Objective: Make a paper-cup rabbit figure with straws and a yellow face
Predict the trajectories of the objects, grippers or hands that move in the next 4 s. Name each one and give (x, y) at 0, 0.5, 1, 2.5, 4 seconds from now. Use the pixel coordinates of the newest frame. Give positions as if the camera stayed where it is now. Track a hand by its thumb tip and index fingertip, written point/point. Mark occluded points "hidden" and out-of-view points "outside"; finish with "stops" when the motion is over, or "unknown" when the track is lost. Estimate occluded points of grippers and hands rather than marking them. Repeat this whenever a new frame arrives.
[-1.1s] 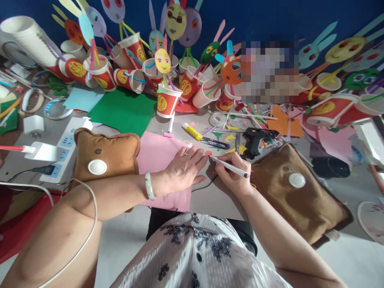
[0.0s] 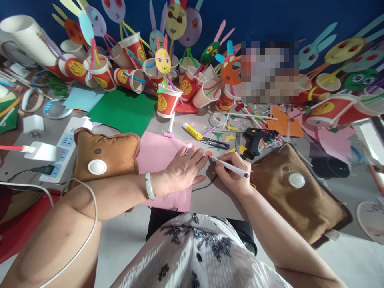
white marker pen: (230, 166) (240, 167) (237, 166) (232, 164) (231, 167)
right hand: (219, 161)/(220, 162) (226, 159)/(228, 160) (224, 159)/(226, 159) (219, 157)/(221, 155) (218, 161)/(219, 162)

